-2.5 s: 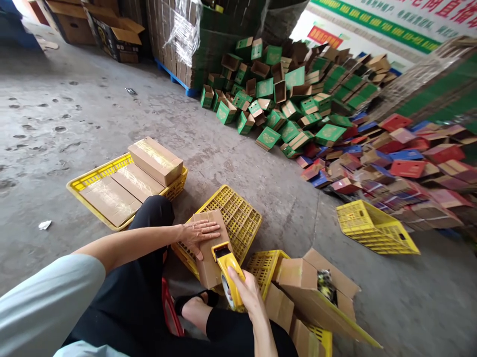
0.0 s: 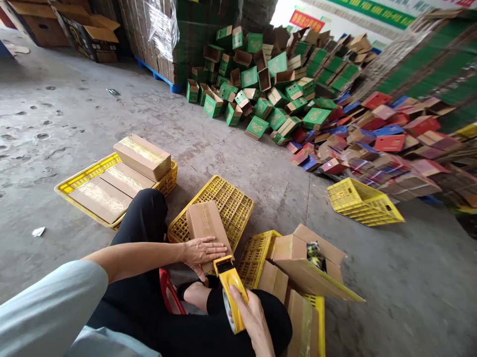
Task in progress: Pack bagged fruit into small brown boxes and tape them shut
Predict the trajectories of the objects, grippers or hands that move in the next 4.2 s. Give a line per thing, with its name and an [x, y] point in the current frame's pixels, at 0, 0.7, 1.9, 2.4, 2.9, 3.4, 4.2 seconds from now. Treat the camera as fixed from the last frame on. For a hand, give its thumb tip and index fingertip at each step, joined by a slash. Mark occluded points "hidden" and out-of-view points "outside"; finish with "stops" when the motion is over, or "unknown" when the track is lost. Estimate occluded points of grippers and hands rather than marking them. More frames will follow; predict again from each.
small brown cardboard box: [209, 236] [211, 229] [212, 234] [213, 242] [213, 271] [207, 264] [212, 257]
yellow tape dispenser: [233, 294] [227, 295] [223, 299] [235, 306] [239, 315] [225, 290] [235, 301]
left hand: [208, 280]/[227, 256] [204, 264]/[223, 250] [215, 222]/[217, 208] [207, 197]/[203, 206] [205, 221]/[204, 234] [195, 285]/[221, 238] [203, 279]/[227, 237]
right hand: [231, 283]/[230, 295] [229, 287]/[224, 296] [223, 280]/[222, 297] [234, 291]/[235, 315] [238, 314]/[246, 331] [221, 280]/[224, 292] [233, 296]/[233, 307]

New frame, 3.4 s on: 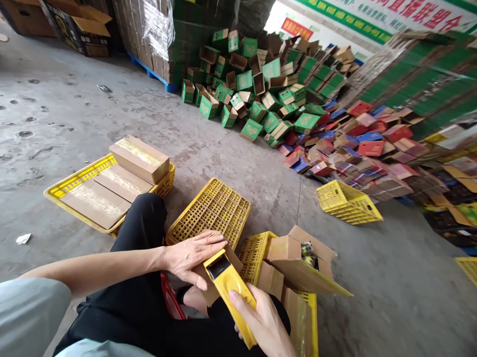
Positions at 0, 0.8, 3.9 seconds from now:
small brown cardboard box: [215, 270] [218, 262] [210, 253]
yellow tape dispenser: [233, 296] [243, 305] [227, 264]
left hand: [203, 291]/[227, 244] [210, 285]/[233, 242] [203, 211]/[207, 217]
right hand: [230, 286]/[231, 296] [242, 301]/[240, 311] [226, 254]/[226, 262]

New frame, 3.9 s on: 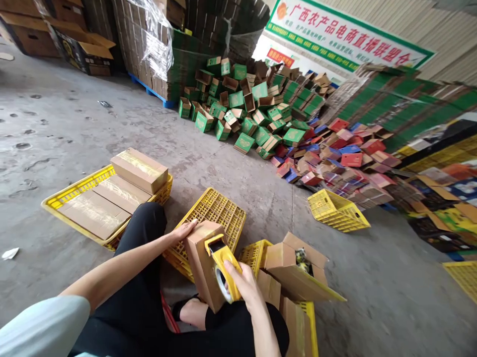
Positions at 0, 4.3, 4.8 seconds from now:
small brown cardboard box: [207, 261] [207, 255] [206, 243]
left hand: [200, 219]/[204, 225] [200, 273]/[217, 250] [201, 263]/[216, 241]

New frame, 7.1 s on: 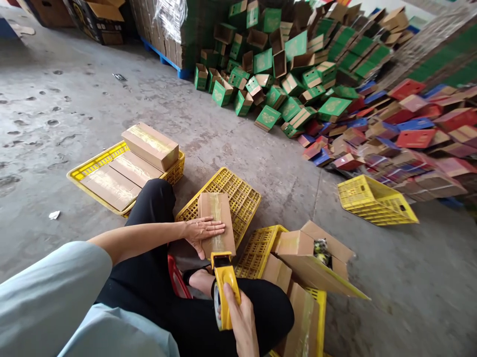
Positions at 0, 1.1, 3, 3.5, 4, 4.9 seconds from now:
small brown cardboard box: [216, 224] [218, 217] [219, 219] [220, 233] [218, 240] [216, 223]
yellow tape dispenser: [226, 291] [225, 284] [221, 279] [230, 284] [244, 291] [232, 250]
left hand: [207, 253]/[225, 229] [212, 249]/[226, 234] [216, 193]/[215, 186] [213, 195]/[206, 200] [213, 198]/[210, 201] [213, 242]/[229, 206]
right hand: [227, 277]/[221, 288] [224, 275]/[218, 283] [220, 267]/[217, 278] unknown

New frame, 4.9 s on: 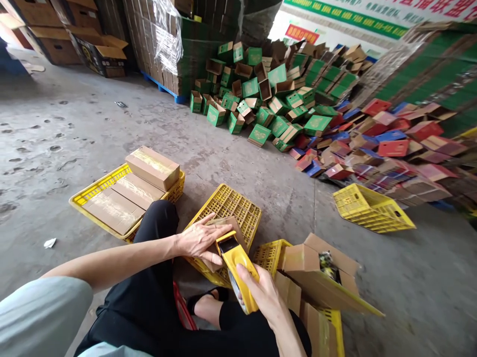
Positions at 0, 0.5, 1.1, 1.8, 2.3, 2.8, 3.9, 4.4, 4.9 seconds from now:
small brown cardboard box: [221, 244] [222, 238] [218, 230] [220, 229] [218, 233] [225, 250] [211, 240] stops
yellow tape dispenser: [239, 272] [246, 288] [247, 292] [252, 312] [236, 287] [253, 295] [218, 238] [219, 240] [223, 244]
left hand: [220, 265]/[233, 226] [216, 269]/[234, 231] [215, 255]/[234, 229] [220, 257]/[237, 243] [224, 209]/[220, 212] [215, 214]/[222, 227] [207, 216]/[212, 212] [208, 219]/[212, 210] [209, 221]/[212, 210]
right hand: [238, 263]/[237, 273] [246, 276]/[244, 286] [250, 284]/[244, 292] [253, 300]/[247, 309] [237, 275]/[234, 286] [251, 284]/[252, 299] [212, 226]/[213, 237] [215, 231]/[217, 242] [218, 237]/[221, 247]

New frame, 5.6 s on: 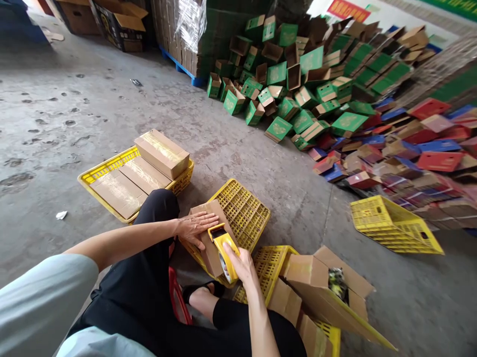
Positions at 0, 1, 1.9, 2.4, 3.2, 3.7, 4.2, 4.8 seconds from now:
yellow tape dispenser: [226, 253] [233, 271] [236, 277] [234, 277] [239, 289] [241, 298] [250, 315] [250, 323]
right hand: [224, 242]/[226, 257] [228, 259]/[230, 268] [233, 267]/[234, 278] [232, 269]/[234, 279] [238, 278]/[239, 289] [241, 285]/[241, 297] [250, 301]/[249, 313] [253, 314]/[251, 328]

